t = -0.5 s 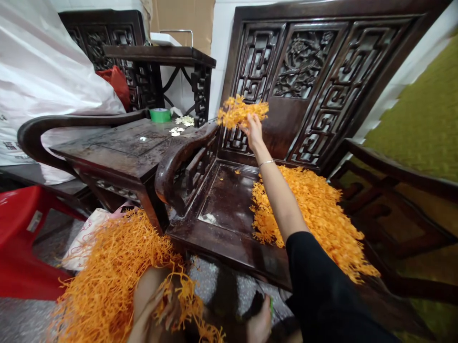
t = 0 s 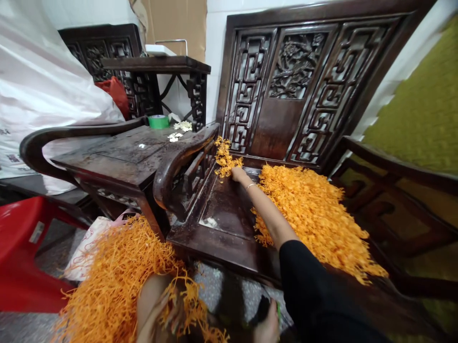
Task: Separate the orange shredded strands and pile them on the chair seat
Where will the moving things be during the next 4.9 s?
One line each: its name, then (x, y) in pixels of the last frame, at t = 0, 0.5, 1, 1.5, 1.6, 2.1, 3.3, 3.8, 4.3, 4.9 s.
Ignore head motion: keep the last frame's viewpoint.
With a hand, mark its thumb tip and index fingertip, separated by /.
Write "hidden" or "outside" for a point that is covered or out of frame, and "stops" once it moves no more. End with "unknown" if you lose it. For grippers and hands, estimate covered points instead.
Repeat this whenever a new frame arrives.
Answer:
orange branching sprig: hidden (220, 313) outside hidden hidden hidden outside hidden outside outside

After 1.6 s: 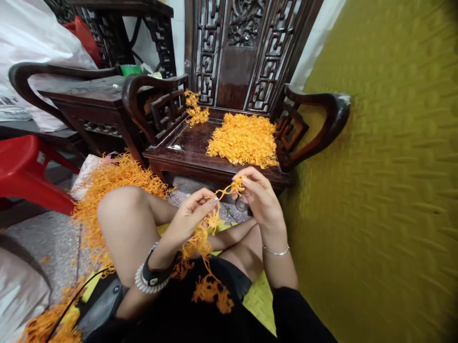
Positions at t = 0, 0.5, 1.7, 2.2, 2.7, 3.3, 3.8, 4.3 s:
orange branching sprig: (204, 233) (231, 207) (220, 160) (238, 156) (215, 148) (233, 156) (223, 156) (214, 155)
left hand: (218, 199)/(217, 207) (238, 190)/(236, 197) (223, 153)/(223, 158) (228, 147)/(226, 170) (209, 135)/(208, 153) (231, 145)/(226, 159) unknown
right hand: (240, 179)/(237, 181) (272, 184)/(272, 194) (238, 139)/(238, 153) unknown

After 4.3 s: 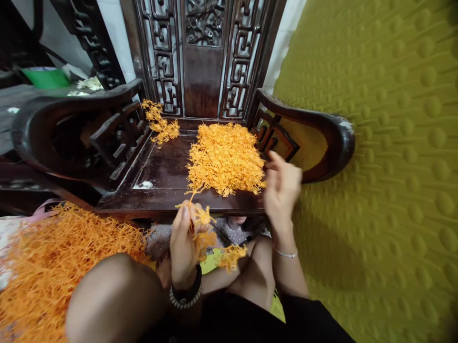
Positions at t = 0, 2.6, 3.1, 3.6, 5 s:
orange branching sprig: (204, 232) hidden hidden (157, 225) (263, 221)
right hand: (255, 174)/(257, 163) (163, 149)/(163, 145) (158, 147)/(162, 145) (222, 131)/(217, 133) (292, 167)/(280, 185)

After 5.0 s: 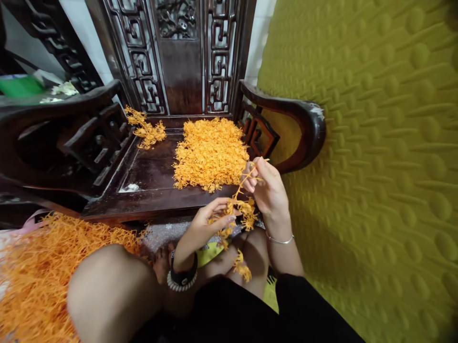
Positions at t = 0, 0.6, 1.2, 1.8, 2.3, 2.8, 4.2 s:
orange branching sprig: (238, 212) (225, 224) (197, 221) (198, 225) (214, 250) (191, 236) (212, 246)
left hand: (235, 215)/(236, 204) (241, 222)/(235, 229) (189, 204)/(191, 208) (207, 210)/(203, 226) (214, 237)/(213, 257) (179, 208)/(185, 217) (196, 219)/(196, 199)
right hand: (258, 157)/(251, 176) (249, 191)/(250, 206) (242, 151)/(235, 143) (191, 216)/(212, 210) (258, 176)/(267, 205) unknown

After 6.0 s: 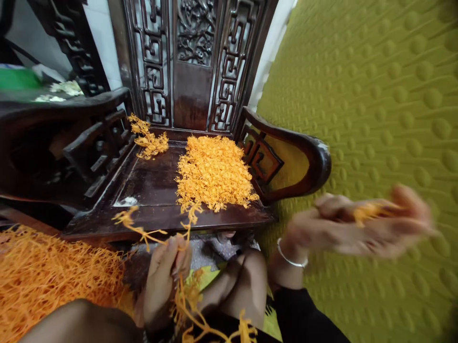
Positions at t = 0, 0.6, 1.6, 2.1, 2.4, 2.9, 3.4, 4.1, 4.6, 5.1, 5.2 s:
orange branching sprig: (182, 276) (174, 261) (212, 271) (202, 273) (164, 279) (193, 269) (202, 266) (203, 270) (224, 267) (197, 280) (202, 283)
small orange tuft: (369, 212) (301, 202) hidden hidden hidden hidden hidden hidden hidden hidden hidden
left hand: (178, 234)/(179, 269) (160, 226)/(164, 258) (202, 239)/(194, 271) (187, 240)/(179, 275) (141, 237)/(141, 272) (183, 235)/(175, 268) (190, 230)/(179, 262) (200, 238)/(184, 267) (217, 255)/(205, 287) (177, 239)/(174, 271) (185, 234)/(183, 261)
right hand: (324, 175)/(284, 176) (320, 197)/(288, 206) (226, 253)/(222, 229) (264, 237)/(256, 233) (346, 255)/(310, 276) (228, 192)/(224, 181) (237, 227)/(227, 232) (226, 227)/(209, 228) (297, 231)/(270, 236) unknown

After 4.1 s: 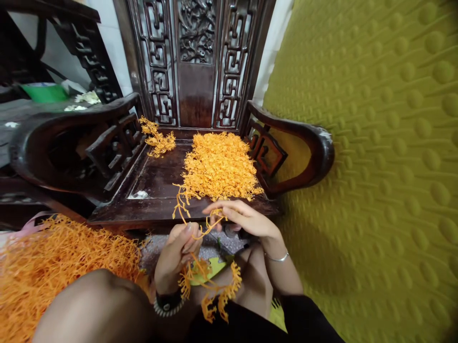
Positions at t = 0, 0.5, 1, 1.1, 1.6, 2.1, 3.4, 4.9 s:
orange branching sprig: (199, 250) (218, 247) (193, 257) (197, 259) (201, 238) (206, 233) (159, 230) (172, 231)
left hand: (196, 221)/(184, 248) (212, 238)/(203, 267) (175, 221)/(174, 249) (182, 217)/(182, 242) (192, 207)/(189, 223) (194, 205)/(193, 219) (132, 226)/(138, 242) (144, 213)/(144, 220)
right hand: (219, 212)/(205, 215) (282, 213)/(262, 221) unknown

